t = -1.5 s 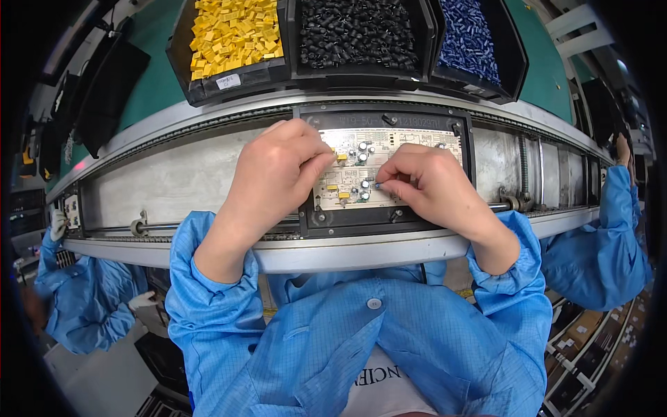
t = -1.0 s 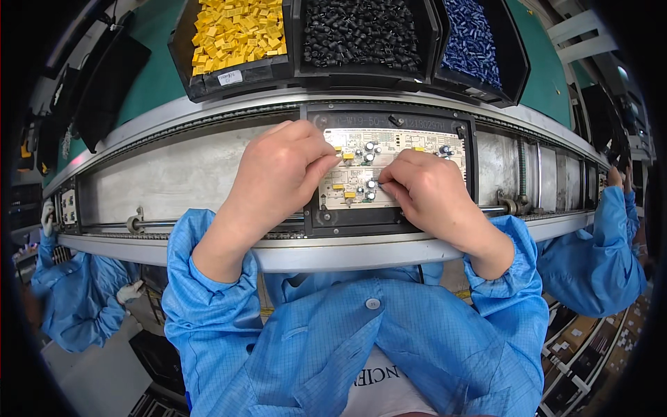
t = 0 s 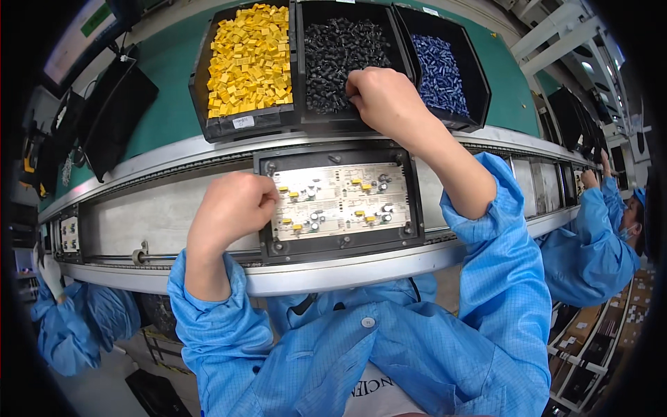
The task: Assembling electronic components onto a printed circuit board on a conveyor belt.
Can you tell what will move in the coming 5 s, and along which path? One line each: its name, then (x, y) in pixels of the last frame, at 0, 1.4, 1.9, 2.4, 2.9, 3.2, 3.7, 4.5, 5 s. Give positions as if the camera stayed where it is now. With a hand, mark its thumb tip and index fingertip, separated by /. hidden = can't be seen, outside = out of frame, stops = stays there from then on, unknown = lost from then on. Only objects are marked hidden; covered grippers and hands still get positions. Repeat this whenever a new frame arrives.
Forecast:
small black capacitor: (351, 98) (373, 155) (374, 175) (372, 174) (373, 174) (373, 175) (377, 175) (384, 175) (384, 175)
small black capacitor: hidden hidden (319, 87) (297, 131) (304, 178) (306, 179) (312, 179) stops
small black capacitor: hidden hidden hidden hidden hidden hidden hidden (329, 84) (363, 120)
left hand: (265, 202)/(271, 199) (314, 93)/(322, 92) (311, 91)/(309, 85) (288, 136)/(289, 127) (295, 178)/(299, 175) (300, 179)/(304, 176) (300, 183)/(315, 169) (286, 161)/(296, 151) (272, 125)/(287, 110)
right hand: (357, 97)/(354, 92) (378, 156)/(375, 148) (378, 171)/(383, 167) (376, 170)/(388, 170) (381, 170)/(387, 170) (377, 173)/(388, 172) (373, 169)/(387, 167) (351, 101)/(342, 95) (374, 129)/(370, 120)

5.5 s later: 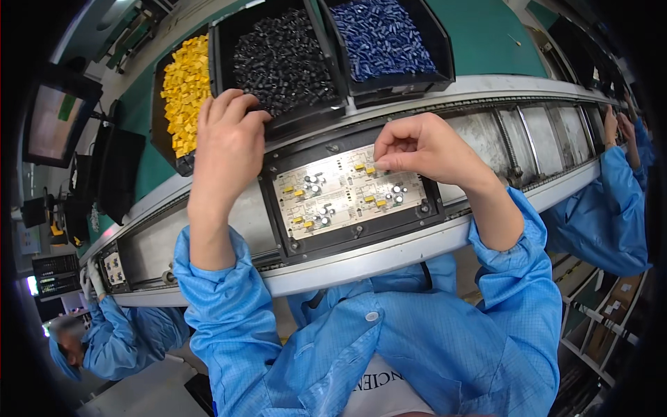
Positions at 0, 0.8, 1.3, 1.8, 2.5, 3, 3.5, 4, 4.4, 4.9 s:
small black capacitor: (376, 164) (383, 184) (379, 187) (388, 175) (388, 175) (388, 175) (388, 175) (388, 175) (388, 175) hidden
small black capacitor: (266, 117) (255, 128) (293, 166) (315, 200) (327, 201) (328, 198) (333, 197) (339, 193) (335, 196) hidden
left hand: (257, 126)/(264, 118) (247, 135)/(248, 125) (287, 174)/(288, 161) (303, 206)/(312, 193) (312, 208)/(324, 199) (314, 206)/(326, 195) (321, 205)/(337, 192) (323, 201)/(340, 185) (314, 197)/(320, 181) (199, 208)/(189, 200)
right hand: (381, 166)/(379, 158) (394, 181)/(401, 176) (391, 181)/(400, 175) (390, 162)/(400, 156) (399, 149)/(406, 143) (397, 149)/(403, 142) (399, 149)/(404, 141) (393, 148)/(400, 142) (397, 143)/(402, 138) (418, 119)/(406, 116)

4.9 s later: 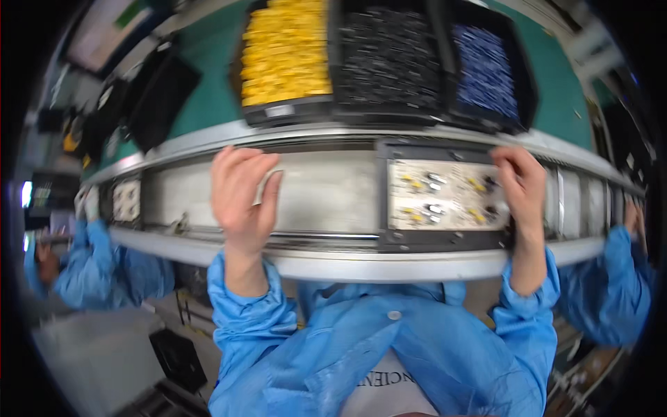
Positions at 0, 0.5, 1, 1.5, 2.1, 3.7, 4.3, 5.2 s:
black carrier with white circuit board: (446, 195) (446, 197) (452, 194) (483, 194) (525, 198) (534, 199) stops
black carrier with white circuit board: (126, 200) (126, 200) (127, 196) (126, 196) (128, 197) (272, 191) stops
left hand: (278, 171)/(275, 159) (157, 211)/(143, 205) (154, 208)/(142, 211) (146, 212)/(140, 217) (148, 214)/(144, 219) (144, 302)/(65, 241) (126, 227)/(48, 143) (283, 86)/(277, 56)
right hand: (505, 161)/(496, 155) (489, 171)/(482, 172) (398, 275)/(388, 247) (398, 265)/(416, 248) (449, 234)/(456, 219) (577, 388)/(556, 396) unknown

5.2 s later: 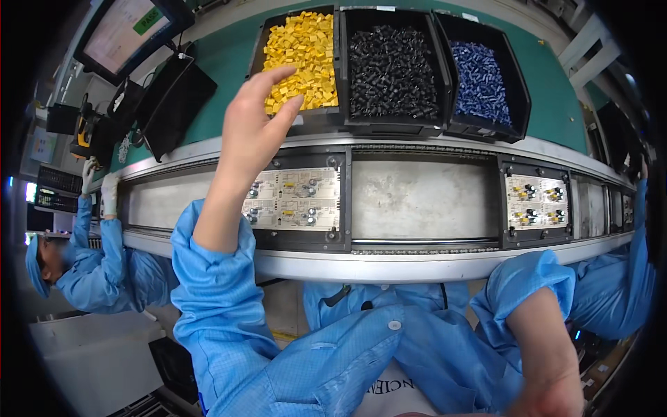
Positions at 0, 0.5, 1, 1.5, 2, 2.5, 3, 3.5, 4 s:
black carrier with white circuit board: (287, 199) (287, 199) (287, 199) (287, 199) (293, 201) (335, 200) (345, 183) stops
yellow box capacitor: hidden (296, 85) (297, 102) hidden hidden hidden (360, 160) (352, 176) (355, 175)
small blue capacitor: hidden hidden hidden (449, 66) (420, 145) (405, 157) (410, 175) (399, 182) (398, 181)
left hand: (295, 100)/(290, 73) (288, 97)/(288, 93) (276, 111)/(270, 108) (182, 198)/(183, 191) (206, 196)/(209, 188) (229, 173)/(233, 160) (334, 173)/(345, 164) (336, 192)/(340, 183) (337, 195)/(342, 187)

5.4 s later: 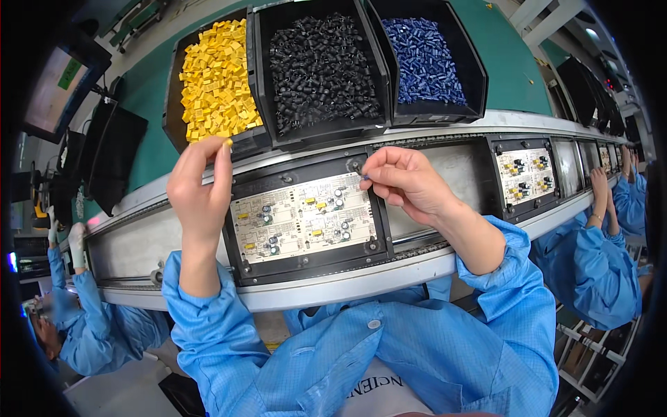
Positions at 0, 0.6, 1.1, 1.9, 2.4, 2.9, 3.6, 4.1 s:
yellow box capacitor: (228, 143) (253, 169) (270, 178) (282, 179) hidden hidden (316, 229) (323, 231)
small blue capacitor: (364, 176) (365, 179) (361, 189) (355, 185) hidden hidden hidden hidden
left hand: (223, 147)/(221, 144) (252, 172)/(249, 170) (270, 180)/(267, 176) (279, 184)/(276, 177) (290, 184)/(291, 172) (299, 195)/(301, 185) (306, 235)/(308, 225) (309, 237)/(312, 230)
right hand: (369, 172)/(361, 169) (370, 178)/(363, 174) (364, 189)/(368, 187) (362, 186)/(365, 181) (391, 144)/(405, 165) (384, 182)/(383, 178) (380, 152)/(372, 169) (373, 155)/(366, 166)

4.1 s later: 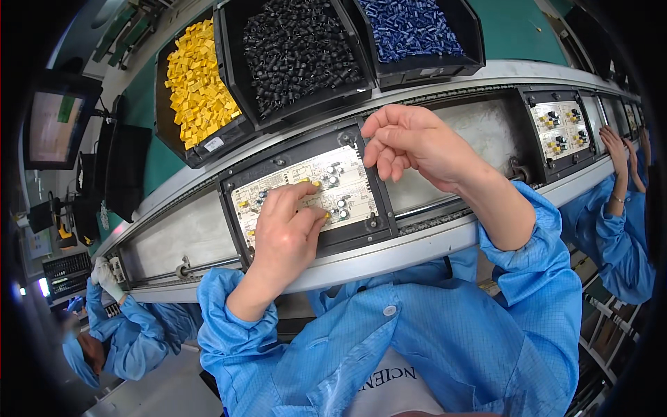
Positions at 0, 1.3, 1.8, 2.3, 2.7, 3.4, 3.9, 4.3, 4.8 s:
yellow box capacitor: hidden (215, 105) (239, 162) (248, 162) (251, 161) (255, 172) (275, 186) (274, 193) (274, 192)
small blue capacitor: hidden (363, 159) (367, 191) (371, 192) (374, 193) hidden hidden hidden hidden
small blue capacitor: hidden hidden hidden hidden hidden (386, 48) (413, 56) (398, 71) (390, 77)
left hand: (319, 221)/(319, 213) (212, 102)/(208, 102) (237, 164)/(233, 160) (249, 166)/(245, 161) (251, 166)/(246, 160) (254, 176)/(254, 164) (272, 191)/(271, 183) (271, 197)/(268, 192) (272, 195)/(270, 191)
right hand: (373, 124)/(367, 137) (363, 151)/(354, 154) (372, 190)/(371, 185) (378, 189)/(377, 183) (378, 189)/(377, 181) (379, 50)/(379, 41) (408, 63)/(403, 53) (394, 81)/(392, 72) (387, 85)/(385, 75)

